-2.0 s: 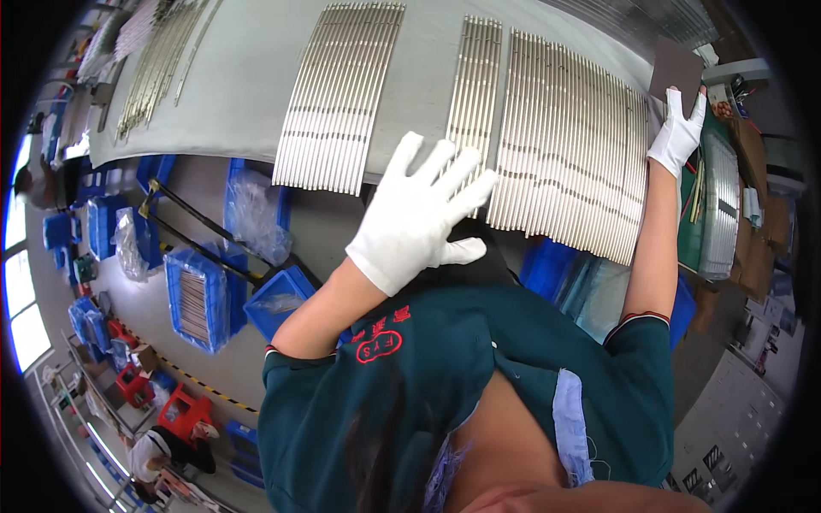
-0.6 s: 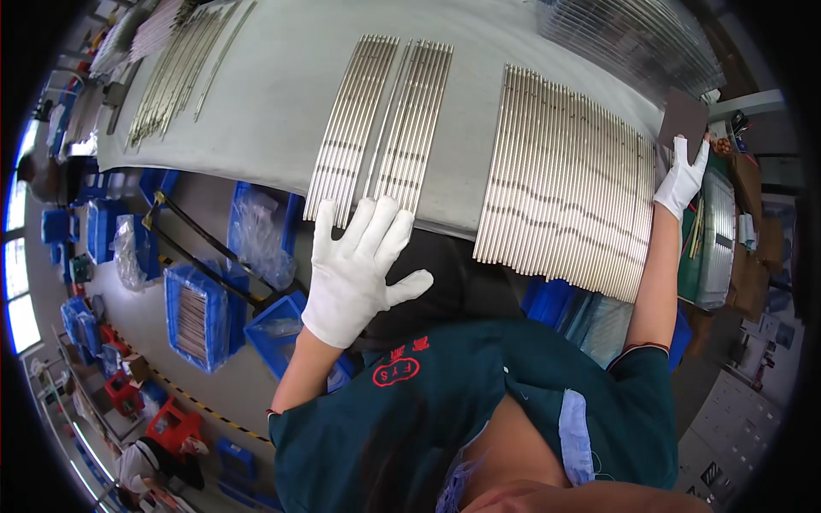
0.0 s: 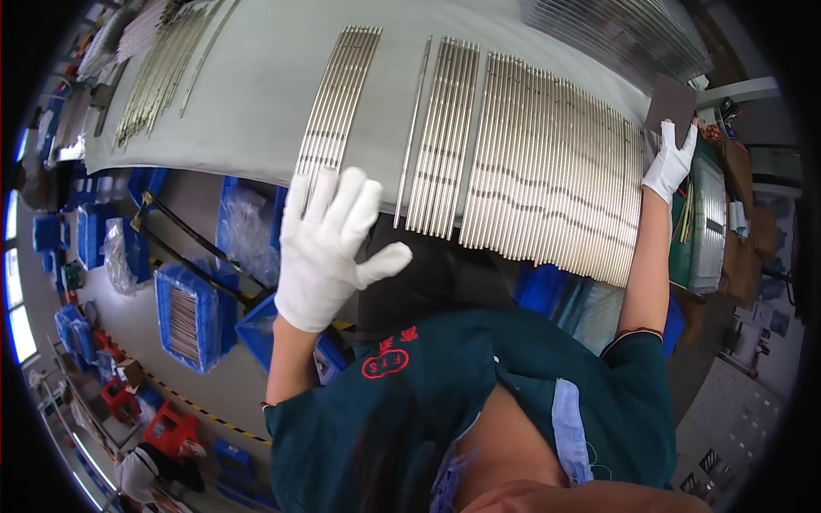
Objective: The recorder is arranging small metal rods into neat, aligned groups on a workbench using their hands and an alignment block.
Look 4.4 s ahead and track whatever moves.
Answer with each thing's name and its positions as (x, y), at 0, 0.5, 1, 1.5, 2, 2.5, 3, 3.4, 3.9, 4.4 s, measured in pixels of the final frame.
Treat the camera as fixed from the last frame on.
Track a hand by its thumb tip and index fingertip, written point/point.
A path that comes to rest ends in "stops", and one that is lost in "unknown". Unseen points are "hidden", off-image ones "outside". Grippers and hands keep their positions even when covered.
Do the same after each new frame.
dark brown alignment block: (671, 104) (674, 104) (673, 102) (673, 103) (672, 103) (670, 104) (669, 103) (663, 102) (661, 102) (552, 96)
batch of thin shiny metal rods: (557, 164) (529, 160) (517, 157) (517, 157) (522, 156) (524, 157) (514, 153) (520, 157) (522, 161) (516, 158)
left hand: (408, 252)/(371, 194) (320, 218)/(302, 155) (355, 229)/(345, 169) (332, 225)/(313, 164) (391, 270)/(383, 212) (366, 257)/(348, 200) (409, 249)/(388, 176) (456, 257)/(448, 180) (453, 251)/(465, 199) (431, 235)/(454, 214)
right hand: (666, 116)/(689, 116) (671, 114)/(692, 117) (672, 114)/(691, 116) (672, 115)/(692, 116) (669, 116)/(691, 117) (669, 116)/(688, 116) (664, 115)/(686, 114) (658, 112)/(683, 111) (656, 112)/(684, 111) (557, 127)/(567, 79)

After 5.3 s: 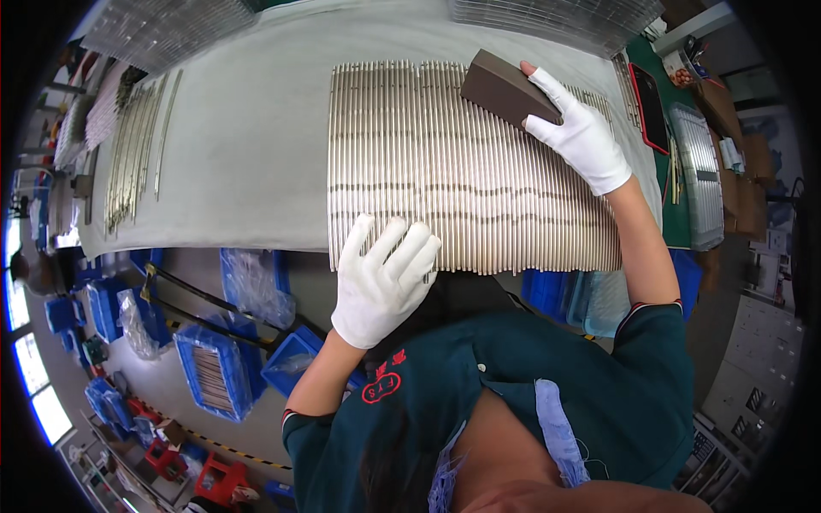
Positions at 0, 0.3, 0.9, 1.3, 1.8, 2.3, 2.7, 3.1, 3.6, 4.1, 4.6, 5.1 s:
dark brown alignment block: (507, 91) (502, 92) (451, 94) (438, 94) (623, 49) (630, 53) (623, 53) (624, 48) (631, 55) (633, 57) stops
left hand: (419, 268)/(430, 238) (433, 274)/(430, 245) (451, 269)/(437, 256) (451, 267)/(435, 257) (449, 287)/(436, 232) (486, 288)/(484, 217) (524, 276)/(522, 204) (531, 284)/(532, 215) (474, 282)/(452, 199) (445, 276)/(412, 203) (408, 293)/(366, 229) (390, 296)/(346, 240)
right hand: (522, 121)/(519, 62) (519, 120)/(512, 62) (474, 107)/(440, 64) (466, 107)/(434, 65) (612, 69)/(644, 47) (620, 69)/(653, 60) (617, 68)/(651, 60) (617, 65)/(647, 57) (627, 69)/(650, 63) (628, 72)/(652, 66) (630, 75)/(658, 70) (633, 73)/(659, 70)

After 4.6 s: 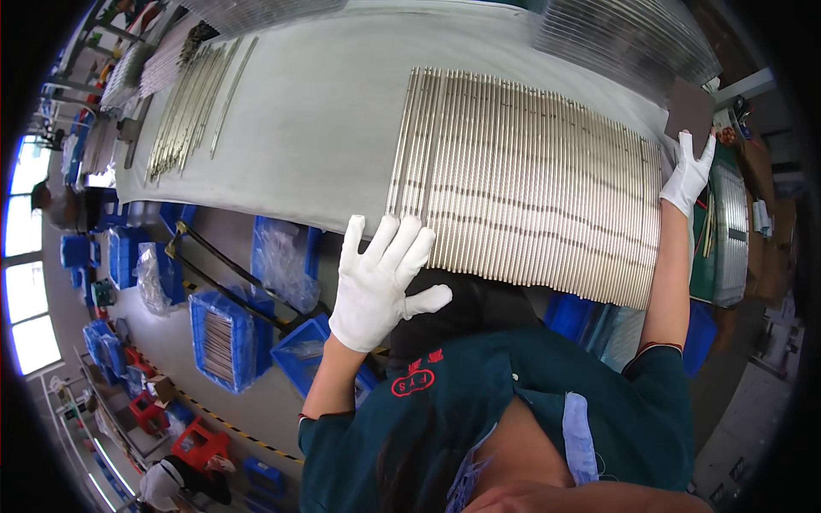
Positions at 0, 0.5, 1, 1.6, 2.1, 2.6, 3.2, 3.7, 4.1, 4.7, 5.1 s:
dark brown alignment block: (690, 113) (692, 112) (691, 110) (688, 111) (686, 110) (685, 113) (679, 111) (678, 111) (678, 117) stops
batch of thin shiny metal rods: (529, 180) (534, 183) (536, 185) (550, 187) (547, 189) (548, 191) (547, 191) (549, 191) (550, 192) (543, 185) (548, 190)
left hand: (452, 297)/(424, 228) (433, 297)/(402, 235) (421, 303)/(384, 240) (466, 308)/(448, 244) (461, 309)/(438, 245) (428, 301)/(405, 243) (474, 306)/(476, 246) (477, 308)/(475, 244) (457, 302)/(455, 248) (515, 311)/(531, 257) (461, 291)/(464, 236)
right hand: (683, 127)/(708, 126) (686, 126)/(709, 127) (685, 124)/(708, 125) (682, 125)/(705, 123) (680, 124)/(704, 123) (678, 124)/(702, 123) (674, 123)/(700, 122) stops

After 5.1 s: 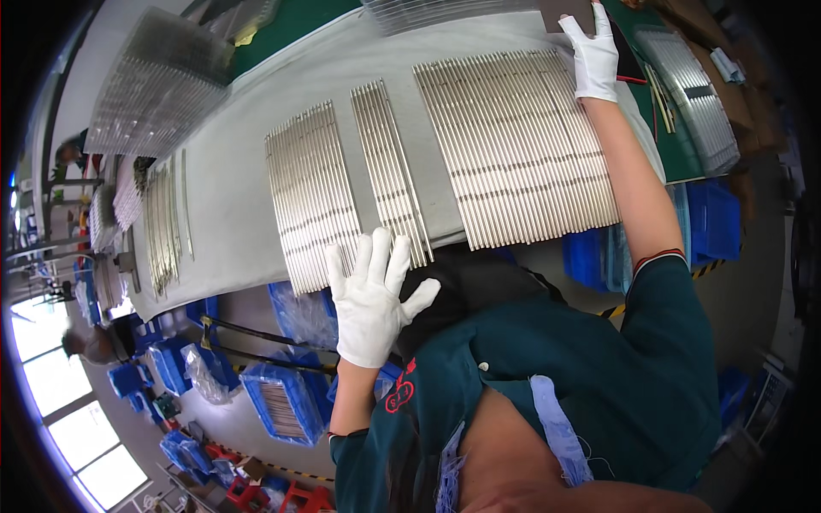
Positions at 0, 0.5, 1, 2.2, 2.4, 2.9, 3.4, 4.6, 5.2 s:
dark brown alignment block: (566, 13) (560, 10) (564, 21) (564, 13) (564, 18) (557, 15) (555, 19) (547, 13) (556, 19)
batch of thin shiny metal rods: (464, 154) (450, 158) (458, 153) (445, 147) (421, 155) (379, 180) (380, 179) (383, 181) (396, 172)
left hand: (431, 283)/(402, 235) (479, 281)/(466, 230) (479, 277)/(468, 218) (496, 274)/(496, 218) (463, 277)/(453, 219) (525, 265)/(532, 206) (474, 275)/(467, 215) (548, 262)/(563, 200) (528, 269)/(535, 204)
right hand: (564, 19)/outside (554, 14)/outside (556, 15)/outside (561, 17)/outside (557, 16)/outside (551, 14)/outside stops

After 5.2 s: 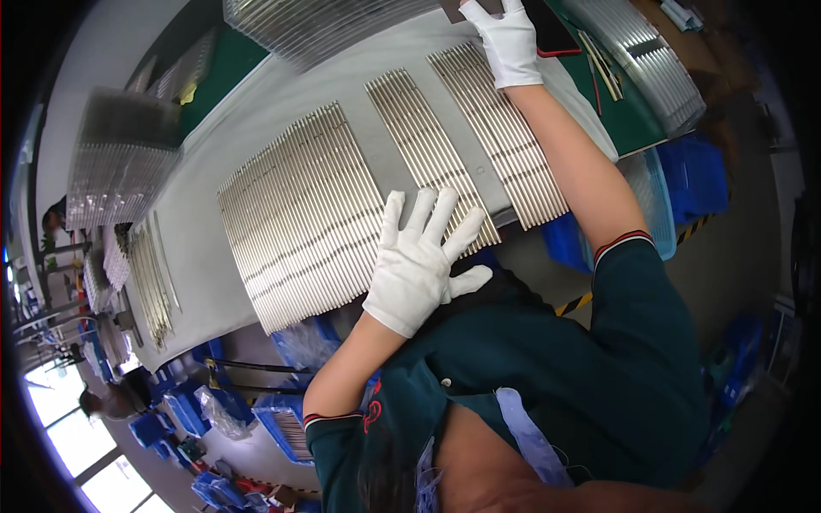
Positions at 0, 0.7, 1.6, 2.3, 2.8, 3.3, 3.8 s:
dark brown alignment block: (470, 8) hidden outside (407, 23) (420, 22) stops
batch of thin shiny metal rods: (333, 205) (350, 195) (357, 188) (360, 192) (348, 198) (351, 193) (350, 190)
left hand: (484, 273)/(476, 208) (525, 264)/(512, 183) (469, 274)/(438, 212) (319, 322)/(271, 307) (385, 290)/(331, 249) (412, 280)/(360, 224) (443, 268)/(400, 205)
right hand: (459, 4)/outside outside outside (434, 25)/outside (456, 42)/outside (492, 269)/(449, 204) (459, 264)/(418, 222)

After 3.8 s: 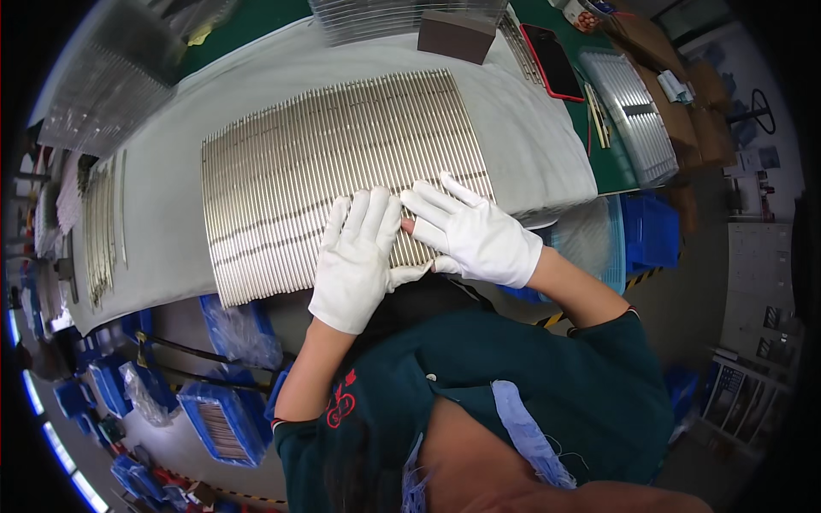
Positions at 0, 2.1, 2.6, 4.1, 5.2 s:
batch of thin shiny metal rods: (344, 173) (338, 182) (340, 183) (314, 189) (294, 197)
left hand: (417, 270)/(392, 199) (384, 273)/(375, 229) (389, 273)/(367, 225) (347, 282)/(307, 245) (347, 287)/(319, 256)
right hand: (434, 269)/(405, 219) (494, 281)/(482, 227) (442, 286)/(420, 230) (384, 298)/(341, 249) (439, 276)/(412, 218)

